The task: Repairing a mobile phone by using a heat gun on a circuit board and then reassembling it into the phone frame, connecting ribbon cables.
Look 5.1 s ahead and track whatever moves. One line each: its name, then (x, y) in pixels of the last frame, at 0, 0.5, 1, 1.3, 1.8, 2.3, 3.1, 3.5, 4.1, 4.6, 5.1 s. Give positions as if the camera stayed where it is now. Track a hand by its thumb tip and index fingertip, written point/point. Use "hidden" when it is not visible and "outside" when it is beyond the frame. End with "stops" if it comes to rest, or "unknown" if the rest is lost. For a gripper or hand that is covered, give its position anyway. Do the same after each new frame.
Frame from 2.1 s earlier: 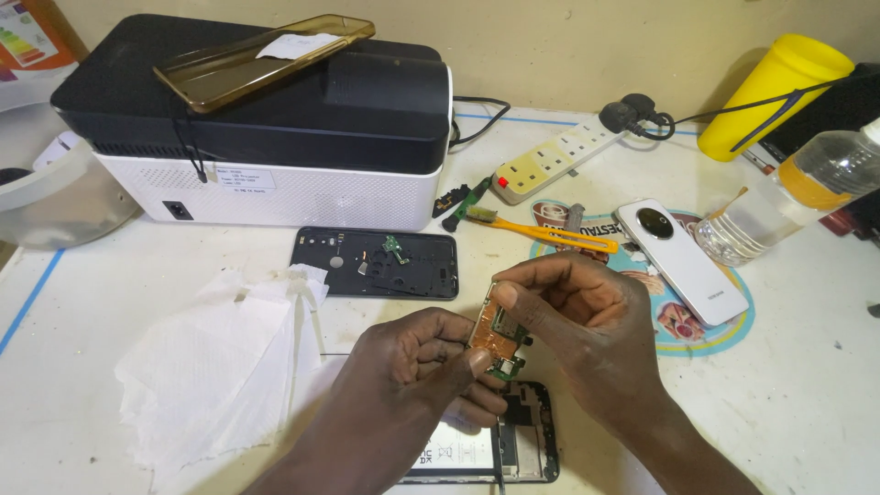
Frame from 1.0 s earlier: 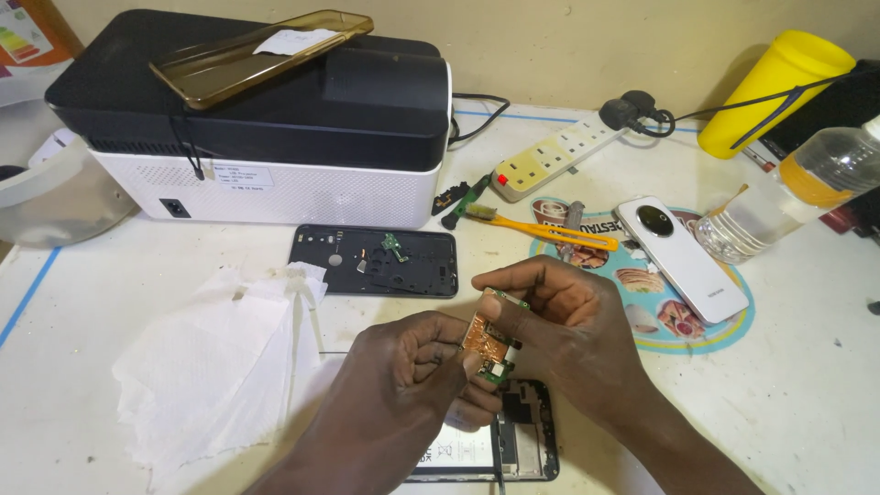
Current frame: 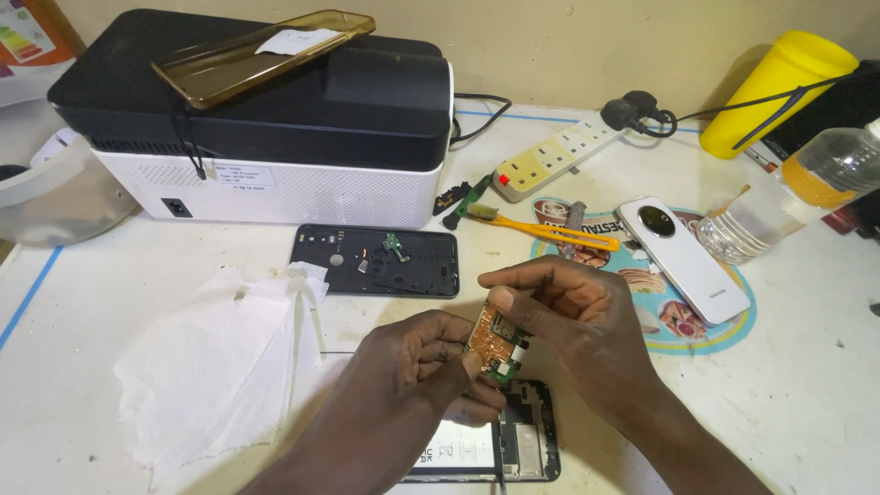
green circuit board with copper foil: (498, 340) (495, 327) (482, 291) (480, 288) (477, 334) (504, 366) (431, 237) (362, 188) (308, 154) (322, 163) (376, 208)
open phone frame with Nokia battery: (465, 439) (465, 439) (465, 439) (465, 439) (465, 439) (465, 439) (465, 439) (448, 424) (579, 296) (442, 424) (442, 420)
left hand: (473, 357)/(506, 353) (463, 334)/(476, 348) (453, 307)/(475, 314) (447, 307)/(468, 314) (439, 260)/(488, 326) (466, 310)/(526, 345) (382, 240)/(412, 236) (316, 183)/(374, 177) (246, 143)/(267, 171) (266, 158)/(305, 150) (335, 203)/(392, 193)
right hand: (494, 297)/(484, 283) (509, 293)/(485, 256) (484, 349)/(492, 242) (483, 346)/(488, 241) (500, 386)/(479, 279) (551, 413)/(490, 301) (487, 490)/(481, 366) (445, 485)/(448, 377) (584, 328)/(578, 267) (427, 490)/(434, 372) (573, 255)/(591, 263)

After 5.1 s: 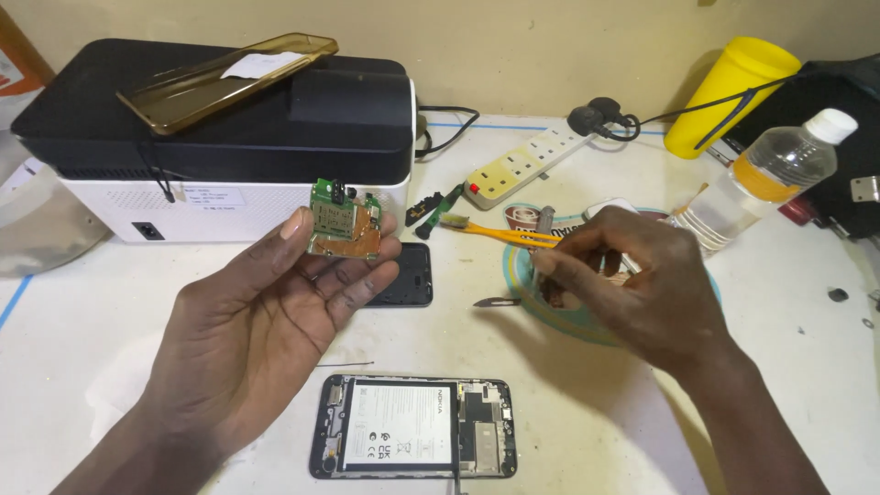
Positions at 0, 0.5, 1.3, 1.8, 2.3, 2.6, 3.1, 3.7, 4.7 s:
green circuit board with copper foil: (344, 224) (387, 257) (308, 198) (327, 211) (332, 216) (327, 212) stops
white smartphone with round camera: (615, 216) (615, 216) (615, 216) (645, 249) (664, 246) (677, 242) (666, 231) (676, 243) (608, 244)
left hand: (301, 222)/(359, 209) (348, 260)/(396, 236) (253, 192)/(300, 192) (282, 209)/(319, 201) (287, 215)/(333, 206) (282, 212)/(332, 203) (282, 212)/(329, 202) (286, 211)/(329, 204) (331, 246)/(338, 185)
right hand: (539, 261)/(557, 267) (798, 159)/(756, 201) (675, 193)/(670, 186) (625, 276)/(656, 242) (675, 247)/(660, 238) (690, 242)/(682, 232) (686, 235)/(689, 245) (698, 247)/(716, 257) (605, 236)/(610, 184)

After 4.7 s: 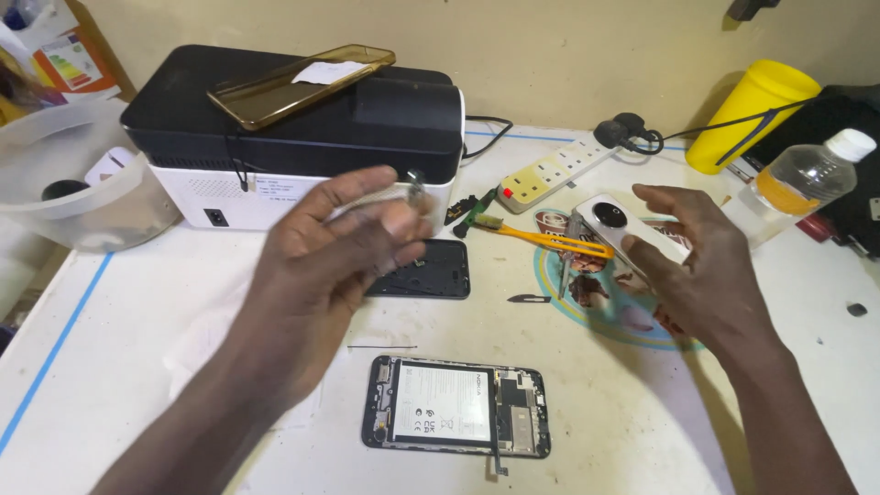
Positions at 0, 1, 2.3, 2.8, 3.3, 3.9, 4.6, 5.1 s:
green circuit board with copper foil: (392, 199) (509, 334) (548, 296) (545, 302) (543, 355) (531, 416) stops
large white tissue sheet: (199, 346) (199, 346) (224, 287) (177, 339) (77, 358) stops
folded white tissue sheet: hidden hidden (266, 200) (253, 249) (252, 274) stops
left hand: (402, 229)/(397, 179) (514, 389)/(470, 208) (230, 199)/(257, 145) (207, 170)/(229, 146) (469, 440)/(489, 373) (474, 480)/(504, 356) (474, 476)/(505, 357) (475, 474)/(509, 364)
right hand: (630, 239)/(636, 192) (520, 374)/(501, 294) (565, 331)/(548, 252) (563, 339)/(545, 256) (560, 395)/(549, 305) (593, 458)/(559, 348) (535, 463)/(547, 352) (529, 461)/(537, 368)

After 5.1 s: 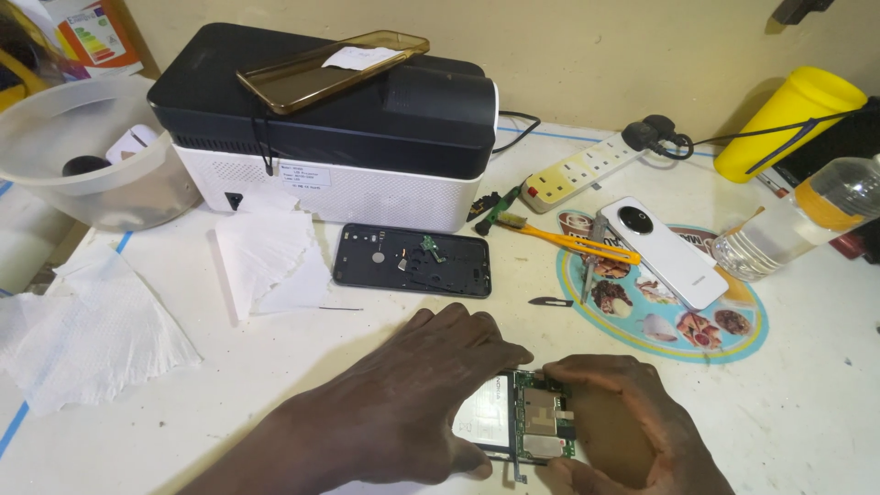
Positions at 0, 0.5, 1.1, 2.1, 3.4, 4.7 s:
green circuit board with copper foil: (545, 419) (544, 422) (544, 423) (544, 425) (549, 362) (499, 305)
open phone frame with Nokia battery: (483, 412) (484, 414) (484, 415) (484, 417) (477, 400) (484, 376)
left hand: (489, 475)/(528, 365) (487, 476)/(521, 379) (492, 474)/(527, 372) (496, 469)/(525, 368) (508, 387)/(504, 325) (470, 318)/(488, 310)
right hand: (546, 466)/(557, 371) (546, 463)/(545, 381) (541, 471)/(540, 386) (542, 452)/(525, 393) (571, 414)/(525, 311) (513, 316)/(513, 280)

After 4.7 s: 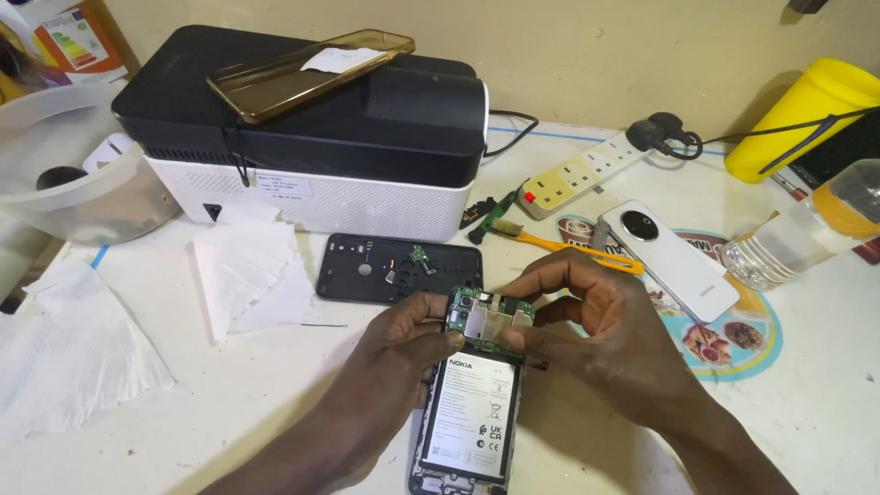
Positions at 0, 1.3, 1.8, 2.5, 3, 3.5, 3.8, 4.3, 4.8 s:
green circuit board with copper foil: (490, 323) (488, 333) (488, 335) (504, 358) (510, 366) (518, 383) (535, 365) (499, 326) (495, 328)
open phone frame with Nokia battery: (473, 399) (478, 408) (480, 407) (495, 426) (500, 432) (511, 443) (514, 434) (486, 403) (482, 406)
left hand: (459, 337)/(478, 327) (472, 325)/(481, 321) (478, 320)/(479, 348) (490, 340)/(501, 353) (497, 359)/(512, 356) (505, 371)/(508, 374) (544, 407)/(561, 363) (508, 358)/(521, 321) (502, 359)/(514, 323)
right hand: (504, 335)/(506, 296) (505, 347)/(509, 309) (517, 321)/(506, 301) (506, 327)/(512, 321) (491, 316)/(498, 335) (477, 339)/(500, 342) (508, 310)/(525, 320) (535, 309)/(520, 292) (520, 320)/(524, 299)

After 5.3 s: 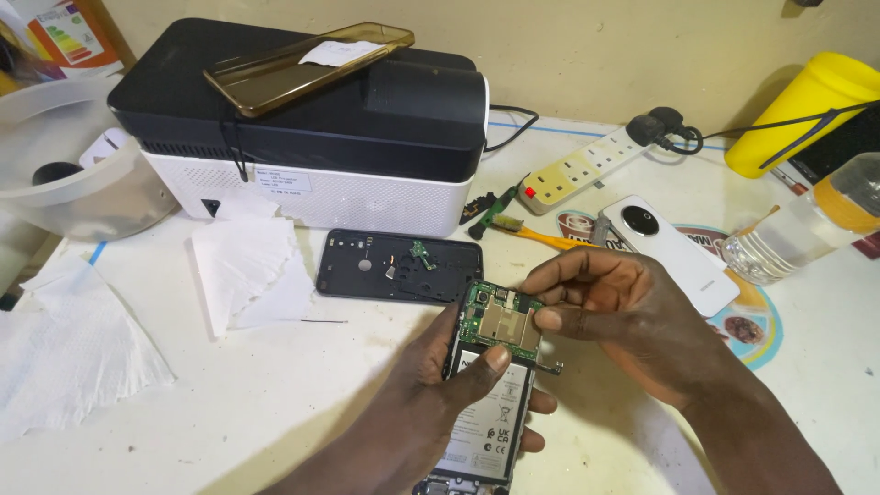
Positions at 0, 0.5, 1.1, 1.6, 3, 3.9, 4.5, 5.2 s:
green circuit board with copper foil: (502, 322) (502, 324) (499, 322) (506, 325) (517, 330) (501, 318) (468, 281) (462, 267)
open phone frame with Nokia battery: (487, 399) (486, 399) (483, 398) (489, 395) (493, 402) (482, 398) (459, 360) (453, 346)
left hand: (511, 350)/(518, 316) (523, 371)/(519, 313) (521, 368)/(516, 315) (538, 410)/(534, 294) (532, 398)/(530, 308) (512, 387)/(523, 326) (493, 351)/(504, 291) (467, 281)/(488, 275)
right hand: (540, 320)/(527, 289) (531, 312)/(530, 299) (542, 333)/(524, 292) (510, 321)/(490, 310) (564, 321)/(549, 301) (569, 336)/(547, 317) (555, 342)/(542, 319) (568, 276)/(570, 264)

